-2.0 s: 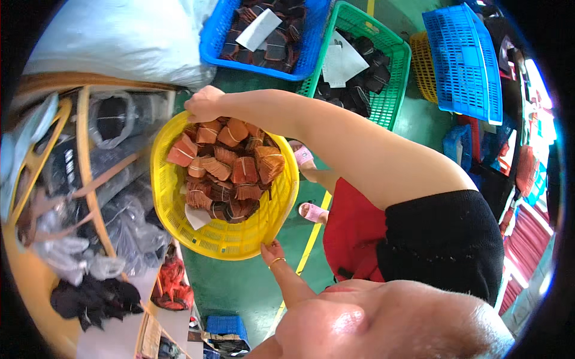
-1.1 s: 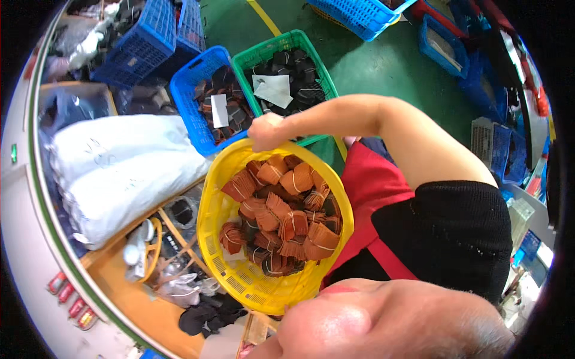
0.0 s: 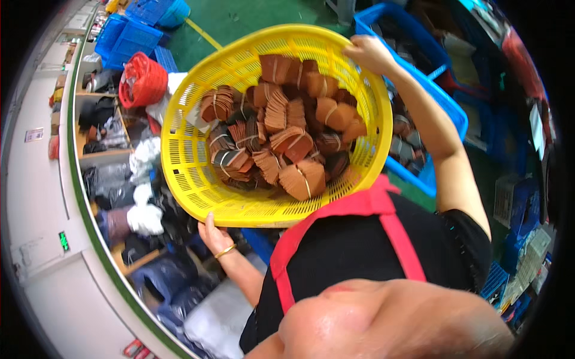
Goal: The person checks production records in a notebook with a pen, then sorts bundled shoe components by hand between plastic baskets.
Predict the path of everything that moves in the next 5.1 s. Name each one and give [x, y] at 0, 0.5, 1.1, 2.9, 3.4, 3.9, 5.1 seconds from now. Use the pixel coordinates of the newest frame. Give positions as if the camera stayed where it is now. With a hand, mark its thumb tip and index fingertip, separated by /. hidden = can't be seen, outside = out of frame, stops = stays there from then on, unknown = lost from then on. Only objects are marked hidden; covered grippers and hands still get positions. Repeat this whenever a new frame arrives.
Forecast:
yellow oval basket of brown leather bundles: [277, 127] [216, 41] [188, 36] [179, 38] hidden hidden hidden
left hand: [207, 211]/[204, 206] [167, 84]/[168, 83] [164, 61]/[165, 61] [187, 84]/[192, 83] [262, 50]/[274, 50] [390, 249]/[390, 261] [487, 296]/[486, 295]
right hand: [344, 51]/[351, 51] outside/[297, 3] [231, 14]/[240, 14] [227, 126]/[230, 132] [163, 278]/[188, 266] unknown

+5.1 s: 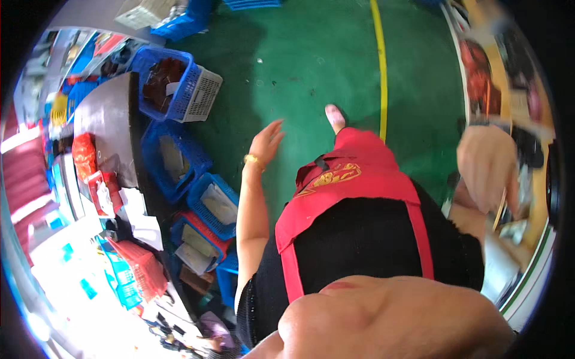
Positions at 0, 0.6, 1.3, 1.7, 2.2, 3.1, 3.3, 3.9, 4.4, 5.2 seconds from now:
white rectangular plastic basket: hidden hidden hidden hidden hidden hidden [118, 161] [118, 161] [118, 161] [104, 177]
left hand: [282, 134]/[279, 123] [201, 105]/[199, 106] [147, 69]/[151, 74] [134, 76]/[136, 79] [164, 74]/[173, 76] [149, 63]/[153, 63] [140, 60]/[143, 62] [101, 88]/[105, 89] [89, 121]/[94, 121] [92, 154]/[93, 154]
right hand: [514, 205]/[493, 204] outside [136, 2]/[139, 4] [112, 37]/[115, 38] [95, 74]/[98, 73] [82, 96]/[84, 94] [79, 107]/[82, 105] [85, 131]/[86, 130] [94, 165]/[96, 165] [91, 196]/[92, 198]

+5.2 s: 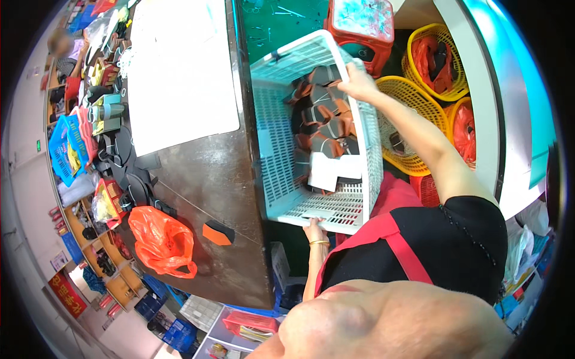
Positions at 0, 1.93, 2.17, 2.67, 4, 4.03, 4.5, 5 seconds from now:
white rectangular plastic basket: [316, 135] [194, 111] stops
large black sole-shaped bundle: hidden [267, 157] [286, 167] [278, 168] outside [99, 1] hidden hidden
large black sole-shaped bundle: hidden hidden [161, 205] [161, 205] [161, 205] [161, 205] [183, 194] [178, 197]
left hand: [314, 216]/[309, 213] [251, 127]/[256, 131] [280, 206]/[278, 216] [238, 187]/[252, 194] [226, 223]/[243, 225] [230, 222]/[244, 225] [219, 225]/[240, 219] [190, 227]/[203, 230]
right hand: [341, 85]/[350, 72] [122, 44]/[135, 44] [149, 81]/[148, 89] [151, 84]/[151, 90] [87, 1]/[88, 7] [87, 1]/[88, 7] [139, 9]/[145, 9] [116, 7]/[120, 15]

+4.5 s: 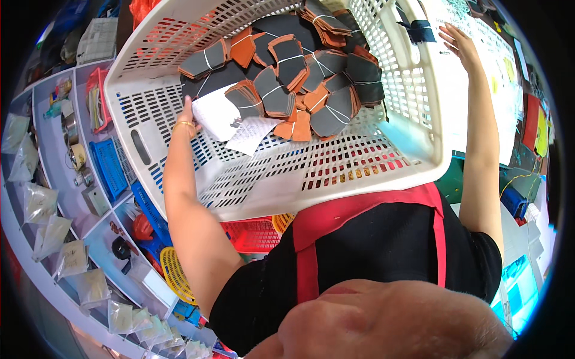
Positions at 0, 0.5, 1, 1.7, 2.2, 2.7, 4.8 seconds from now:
large black sole-shaped bundle: [211, 83] [208, 77] [140, 28] [389, 9] [424, 27] [424, 27] hidden
large black sole-shaped bundle: [283, 29] [283, 29] [283, 29] [284, 36] [287, 30] [420, 21] hidden
white printed paper sheet: [218, 112] [218, 112] [148, 138] [209, 113] [224, 108] stops
left hand: [193, 95]/[202, 106] [184, 78]/[184, 83] [108, 72]/[71, 40] [285, 37]/[287, 22] [272, 34]/[268, 10] [297, 28]/[294, 23] [286, 113]/[298, 91]
right hand: [447, 26]/[446, 25] [461, 21]/[447, 15] unknown

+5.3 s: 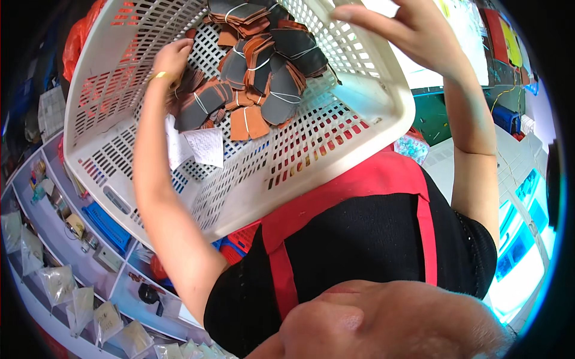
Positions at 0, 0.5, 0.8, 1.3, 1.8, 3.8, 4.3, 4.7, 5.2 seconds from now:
white rectangular plastic basket: [235, 112] [235, 112] [235, 112] [240, 120] [242, 113] [292, 49] [211, 38] [226, 38] [214, 35]
small brown leather bundle: [190, 38] [206, 30] [228, 65] [207, 83] [230, 60] [272, 305] [388, 201] [370, 196] [375, 189]
left hand: [185, 51]/[183, 51] [214, 22]/[206, 14] [219, 64]/[220, 60] [183, 101]/[182, 89] [238, 63]/[234, 55] [265, 323]/[245, 299] [383, 210]/[380, 207] [365, 203]/[364, 201] [371, 196]/[369, 194]
right hand: [339, 17]/outside [329, 14]/outside [333, 14]/[323, 1] [335, 14]/[326, 2] [333, 13]/outside outside outside outside outside

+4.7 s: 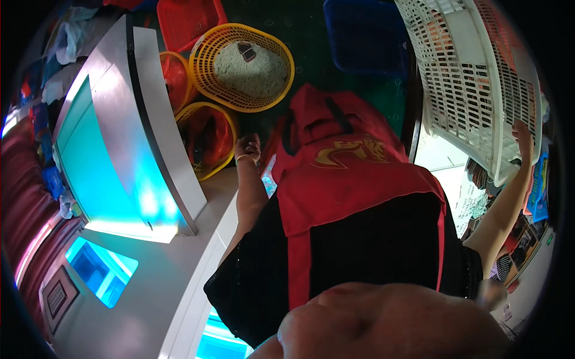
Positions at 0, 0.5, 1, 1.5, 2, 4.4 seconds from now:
white rectangular plastic basket: [472, 85] [477, 81] [478, 105] [468, 65] stops
small brown leather bundle: [250, 144] [257, 151] [222, 139] hidden hidden hidden
black and brown leather bundle: [513, 126] [513, 126] [513, 126] [513, 126] [480, 104] hidden
left hand: [239, 138]/[245, 136] [247, 145]/[252, 143] [213, 130]/[221, 122] unknown
right hand: [518, 122]/[517, 119] [520, 131]/[518, 131] [522, 138]/[519, 133] [503, 167]/[503, 155] [506, 150]/[508, 153] [471, 184]/[467, 187]

